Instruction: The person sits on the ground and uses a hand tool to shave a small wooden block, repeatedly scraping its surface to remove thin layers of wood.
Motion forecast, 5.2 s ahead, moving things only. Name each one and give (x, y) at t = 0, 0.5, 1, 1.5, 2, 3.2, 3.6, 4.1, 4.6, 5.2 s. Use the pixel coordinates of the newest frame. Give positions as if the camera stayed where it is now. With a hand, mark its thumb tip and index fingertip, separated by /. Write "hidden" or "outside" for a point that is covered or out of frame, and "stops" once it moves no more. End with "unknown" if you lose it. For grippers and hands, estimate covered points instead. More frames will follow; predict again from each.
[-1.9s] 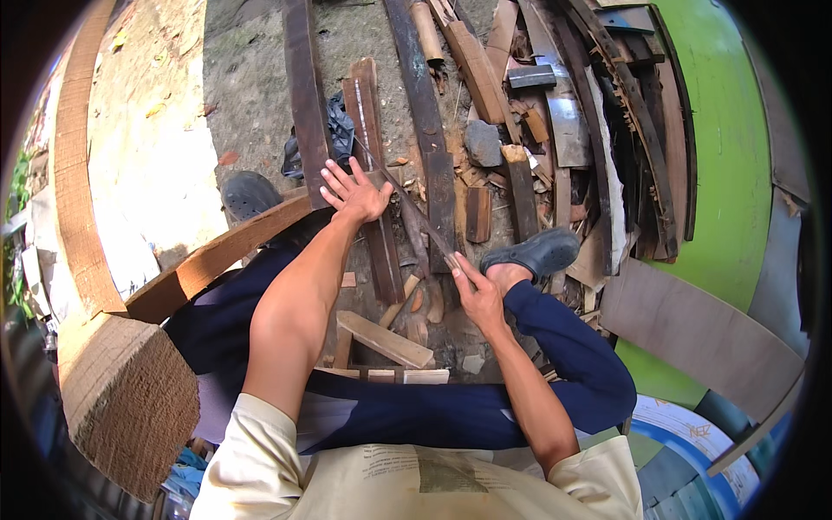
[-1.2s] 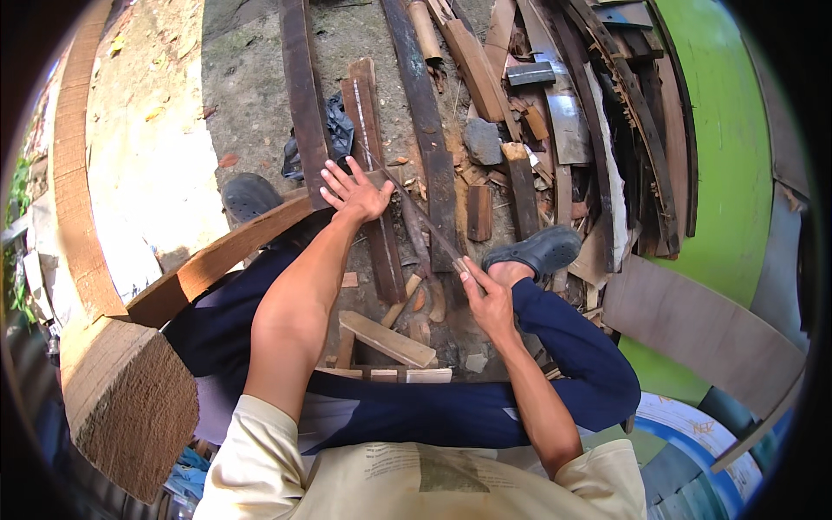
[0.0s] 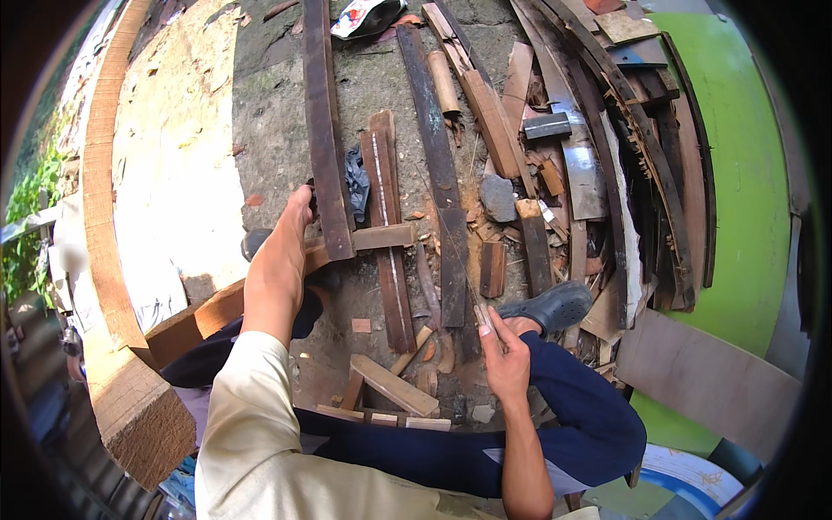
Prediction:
narrow hand saw: (462, 266) (457, 270) (446, 281) (436, 284) (414, 247) (409, 243) (396, 228) (401, 228) (415, 253) (435, 288)
black plastic bag: (354, 183) (290, 191) (293, 200) stops
left hand: (313, 184)/(321, 185) (264, 193)/(253, 211) (381, 202)/(342, 178) (401, 221)/(346, 211) (398, 228)/(356, 208) (398, 235)/(362, 226) stops
right hand: (483, 329)/(489, 311) (480, 329)/(488, 307) (467, 329)/(474, 308) (467, 340)/(472, 319) (451, 298)/(452, 279) (448, 299)/(449, 283) (432, 284)/(435, 270) (436, 282)/(439, 268) (444, 304)/(447, 293) (461, 341)/(466, 326)

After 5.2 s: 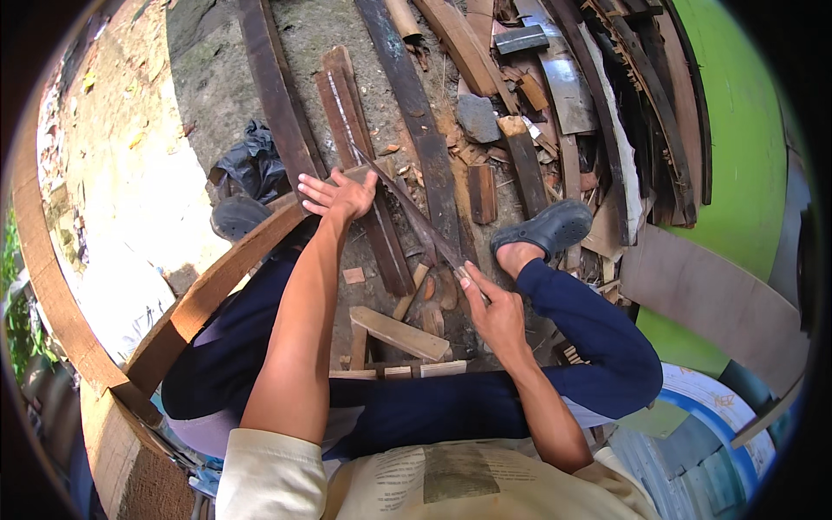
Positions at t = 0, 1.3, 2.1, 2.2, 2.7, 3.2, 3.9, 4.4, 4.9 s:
narrow hand saw: (424, 224) (429, 229) (424, 226) (413, 210) (392, 183) (387, 176) (434, 228) (435, 230) (422, 218)
left hand: (374, 173)/(330, 171) (373, 172)/(329, 172) (374, 178)/(331, 176) (371, 173)/(329, 173) (375, 172)/(329, 169) (380, 177)/(306, 168) stops
right hand: (463, 277)/(464, 259) (470, 282)/(470, 265) (465, 269)/(466, 255) (459, 263)/(463, 249) (434, 229)/(437, 219) (437, 225)/(442, 214) (477, 284)/(478, 270) (482, 290)/(485, 273) (464, 276)/(468, 259)

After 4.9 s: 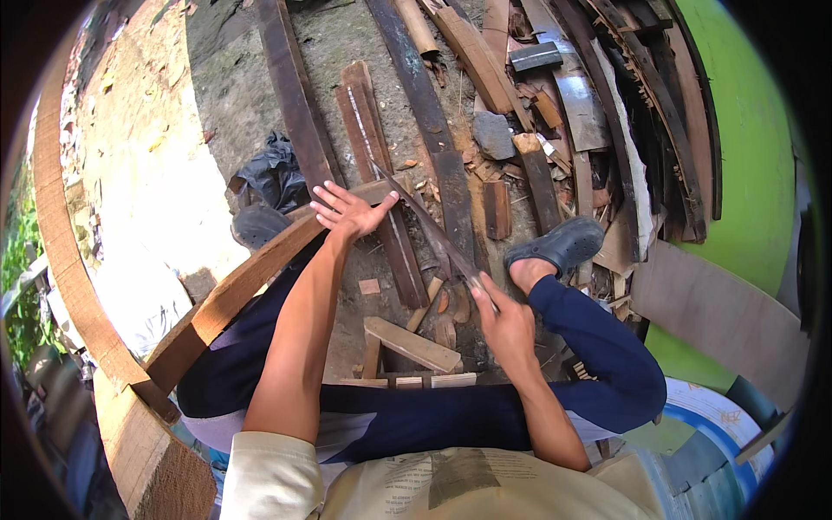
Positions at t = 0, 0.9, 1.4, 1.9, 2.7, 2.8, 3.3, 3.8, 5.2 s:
narrow hand saw: (438, 234) (422, 219) (399, 189) (398, 189) (418, 201) (417, 206) (419, 214) (432, 228) (437, 235)
right hand: (477, 291)/(481, 275) (462, 273)/(466, 258) (437, 233)/(441, 223) (435, 233)/(442, 225) (459, 229)/(463, 224) (454, 252)/(463, 243) (457, 265)/(463, 255) (473, 284)/(480, 272) (475, 289)/(480, 277)

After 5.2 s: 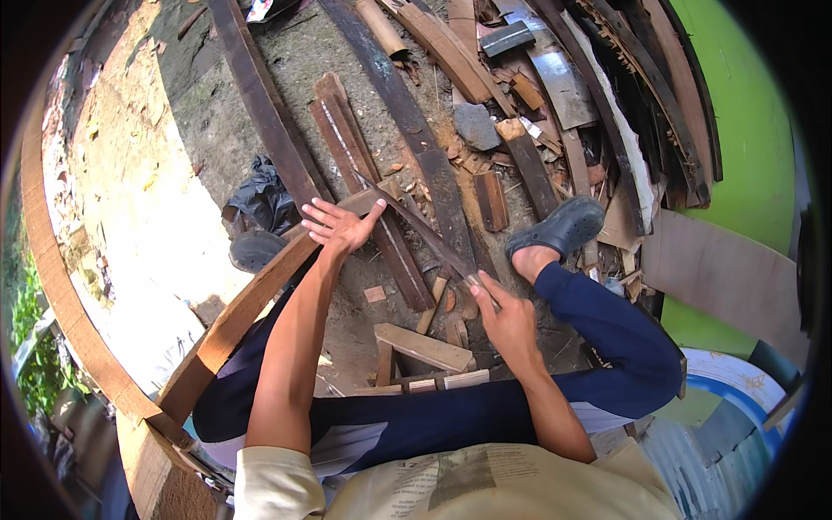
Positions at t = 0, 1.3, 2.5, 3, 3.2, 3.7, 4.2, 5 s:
narrow hand saw: (430, 237) (432, 239) (434, 241) (439, 246) (406, 206) (396, 200) (405, 217) (384, 191)
right hand: (474, 287)/(480, 274) (475, 289)/(478, 273) (475, 291)/(479, 275) (477, 287)/(480, 269) (449, 246)/(454, 234) (437, 243)/(440, 230) (452, 265)/(456, 250) (425, 230)/(430, 219)

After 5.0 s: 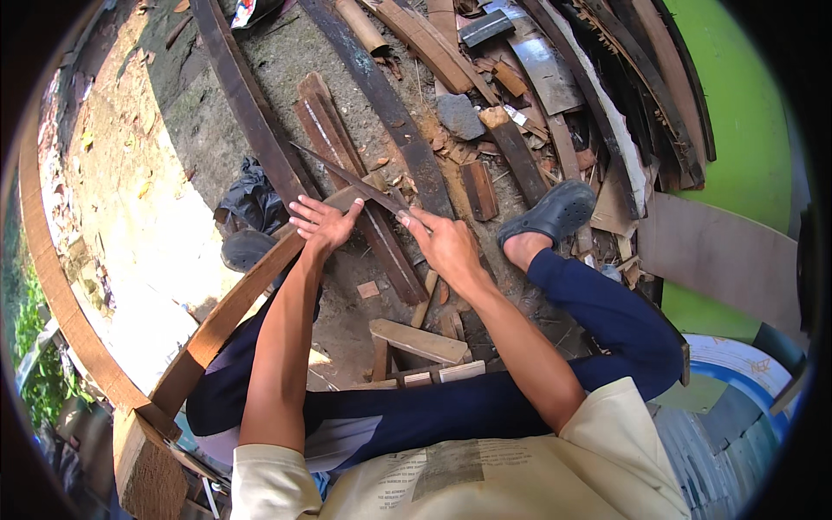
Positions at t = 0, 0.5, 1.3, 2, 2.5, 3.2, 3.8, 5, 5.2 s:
narrow hand saw: (365, 187) (364, 191) (366, 189) (421, 236) (421, 236) (366, 195) (426, 244) (374, 200) (417, 237)
right hand: (408, 223)/(413, 212) (405, 234)/(405, 218) (412, 234)/(413, 219) (462, 279)/(465, 260) (472, 288)/(472, 269) (406, 235)/(409, 218) (469, 293)/(470, 273) (416, 239)/(422, 225) (459, 284)/(461, 268)

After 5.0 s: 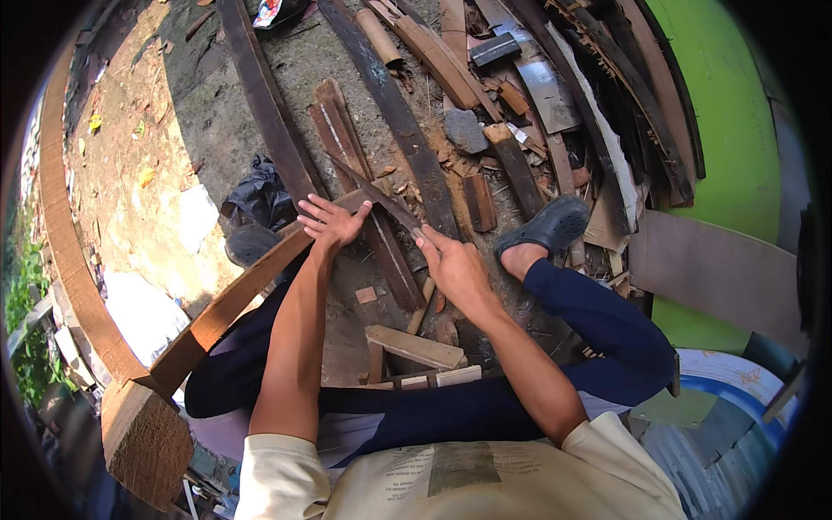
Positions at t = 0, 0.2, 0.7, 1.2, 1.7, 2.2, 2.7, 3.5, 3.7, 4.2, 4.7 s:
narrow hand saw: (385, 201) (424, 240) (407, 218) (378, 191) (386, 195) (383, 195) (398, 210) (384, 199) (428, 239) (432, 237) (435, 247)
right hand: (424, 242)/(429, 229) (463, 285)/(464, 272) (447, 257)/(452, 245) (421, 230)/(426, 220) (430, 234)/(432, 224) (429, 236)/(433, 226) (434, 255)/(440, 240) (424, 242)/(426, 228) (469, 283)/(468, 266) (473, 281)/(471, 264) (471, 289)/(472, 270)

